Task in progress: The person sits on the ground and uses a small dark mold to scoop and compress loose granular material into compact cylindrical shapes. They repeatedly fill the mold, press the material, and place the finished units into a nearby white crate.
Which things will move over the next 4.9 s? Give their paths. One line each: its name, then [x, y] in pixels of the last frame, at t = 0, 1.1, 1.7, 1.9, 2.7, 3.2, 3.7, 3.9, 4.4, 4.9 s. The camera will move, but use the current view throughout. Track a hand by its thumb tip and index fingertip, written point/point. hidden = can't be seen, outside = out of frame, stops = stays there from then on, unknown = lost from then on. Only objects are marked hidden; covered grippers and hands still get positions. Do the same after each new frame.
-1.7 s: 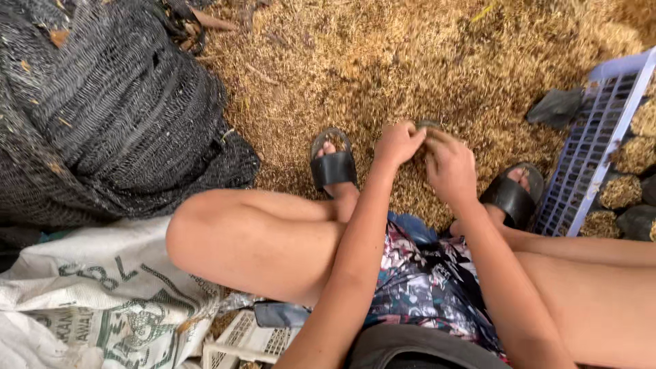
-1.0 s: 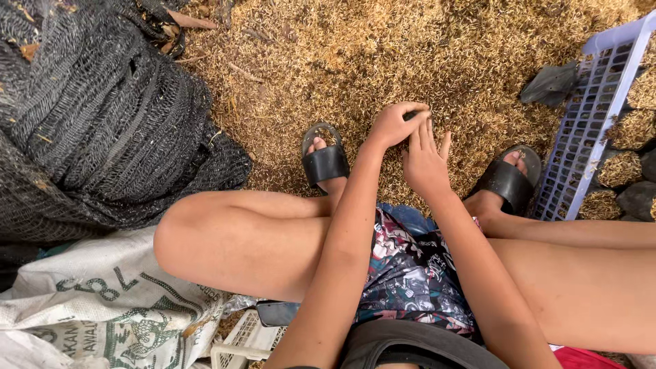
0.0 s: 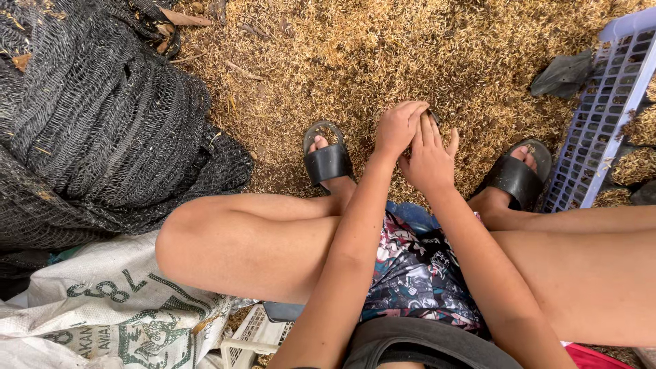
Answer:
small black plastic planting bag: [432, 118] [416, 110] [427, 111] [422, 119] [415, 120] [411, 117] [414, 115] [423, 109] [418, 118] [411, 123]
left hand: [424, 107]/[429, 101] [409, 100]/[411, 91] [416, 105]/[419, 97] [421, 105]/[420, 98] [397, 103]/[397, 101] [390, 105]/[386, 95] [407, 100]/[410, 95] [418, 97]/[424, 94] [419, 109]/[425, 106] [388, 108]/[375, 74]
right hand: [401, 152]/[418, 112] [407, 148]/[416, 111] [408, 139]/[412, 107] [469, 95]/[464, 79] [426, 165]/[440, 148] [419, 122]/[419, 102] [416, 134]/[417, 108] [395, 140]/[407, 105] [396, 155]/[402, 114] [453, 112]/[455, 107]

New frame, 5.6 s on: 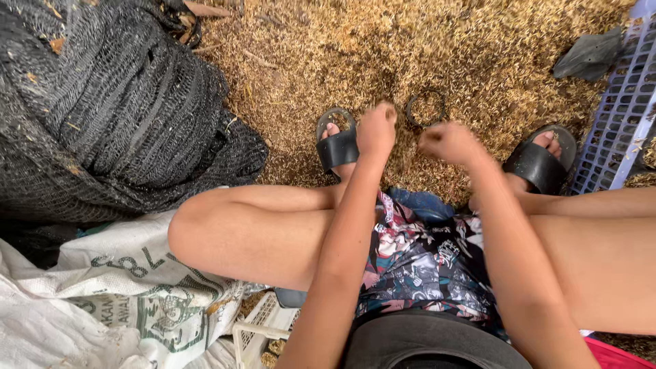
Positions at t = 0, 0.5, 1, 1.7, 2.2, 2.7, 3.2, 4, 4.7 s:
small black plastic planting bag: [425, 110] [427, 111] [417, 120] [417, 115] [414, 116] [454, 86] [467, 77] outside outside
left hand: [393, 116]/[395, 113] [409, 104]/[414, 88] [409, 109]/[404, 124] [410, 87]/[399, 102] [413, 87]/[409, 89] [318, 115]/[316, 122] [348, 155]/[335, 132] [339, 120]/[308, 116] [335, 106]/[319, 93]
right hand: [411, 146]/[413, 142] [446, 110]/[437, 89] [430, 124]/[418, 93] [414, 121]/[419, 81] [410, 107]/[442, 63] [458, 65]/[458, 57] [475, 55]/[485, 51] outside outside

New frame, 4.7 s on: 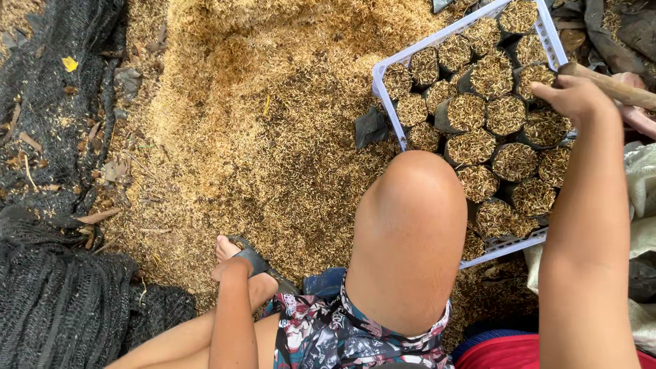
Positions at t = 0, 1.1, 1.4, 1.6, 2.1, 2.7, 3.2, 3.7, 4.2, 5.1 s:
small black plastic planting bag: [371, 127] [376, 121] [298, 160] [276, 183] [282, 191] [275, 187] [288, 188] [284, 201] [283, 188] [262, 215]
left hand: [231, 234]/[216, 229] [305, 226]/[301, 212] [280, 196]/[280, 186] [251, 185]/[261, 174] [257, 190]/[258, 181] [241, 193]/[238, 190] [281, 201]/[283, 196] [272, 194]/[272, 195] [275, 206]/[274, 202] [257, 229]/[252, 216]
right hand: [522, 79]/[547, 80] [357, 156]/[360, 135] [296, 153]/[298, 149] [280, 177]/[282, 173] [278, 182]/[277, 167] [278, 181]/[280, 171] [276, 183]/[281, 175] [268, 200]/[269, 191] [290, 194]/[277, 192] [291, 263]/[296, 261]

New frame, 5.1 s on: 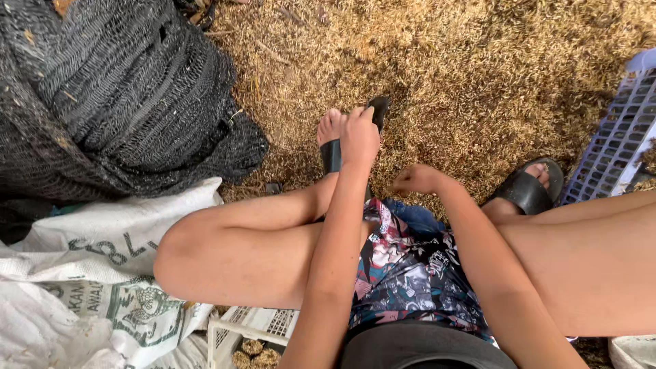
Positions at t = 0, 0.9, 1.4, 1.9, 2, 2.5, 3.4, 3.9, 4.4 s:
small black plastic planting bag: [377, 111] [384, 110] [409, 121] [398, 118] [399, 119] [375, 100] [391, 98] [388, 118] [383, 123]
left hand: [369, 123]/[370, 106] [381, 119]/[379, 103] [400, 136]/[404, 113] [389, 132]/[393, 106] [388, 132]/[392, 105] [367, 115]/[362, 83] [381, 117]/[378, 87] [387, 118]/[382, 113] [370, 115]/[363, 91]
right hand: [386, 179]/[385, 179] [384, 173]/[377, 142] [417, 112]/[410, 112] [400, 120]/[402, 103] [440, 75]/[443, 66] [467, 8]/outside [404, 136]/[402, 129] [434, 137]/[451, 128] [394, 172]/[399, 130]

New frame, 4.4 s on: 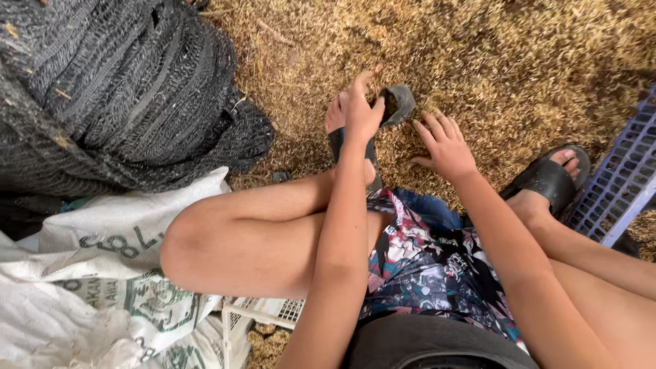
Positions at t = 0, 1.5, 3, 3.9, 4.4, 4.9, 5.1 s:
small black plastic planting bag: [395, 105] [401, 104] [402, 101] [332, 93] [397, 98] [460, 110] [460, 107]
left hand: [381, 96]/[374, 71] [390, 106]/[381, 91] [397, 97]/[384, 88] [309, 91]/[316, 82] [382, 82]/[388, 75] [448, 99]/[451, 96] [452, 96]/[441, 92]
right hand: [406, 158]/[412, 113] [422, 114]/[414, 110] [453, 125]/[462, 131] [371, 163]/[363, 134] [469, 79]/[463, 81] [490, 101]/[482, 98] [481, 117]/[489, 91]

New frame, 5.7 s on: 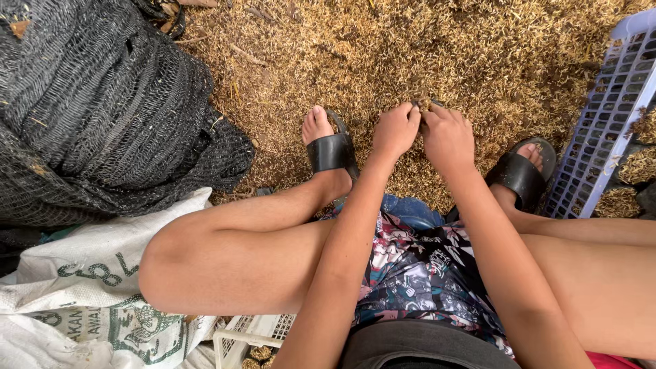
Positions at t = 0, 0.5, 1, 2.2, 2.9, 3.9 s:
small black plastic planting bag: [423, 113] [421, 116] [422, 116] [418, 120] [415, 121] [372, 101]
left hand: [416, 108]/[413, 117] [401, 113]/[398, 116] [417, 117]/[404, 134] [347, 65]/[347, 64] [412, 109]/[418, 100] [357, 87]/[363, 76]
right hand: [425, 120]/[426, 109] [464, 96]/[465, 96] [436, 133]/[444, 125] [409, 152]/[428, 147] [429, 150]/[425, 142] [396, 158]/[415, 185]

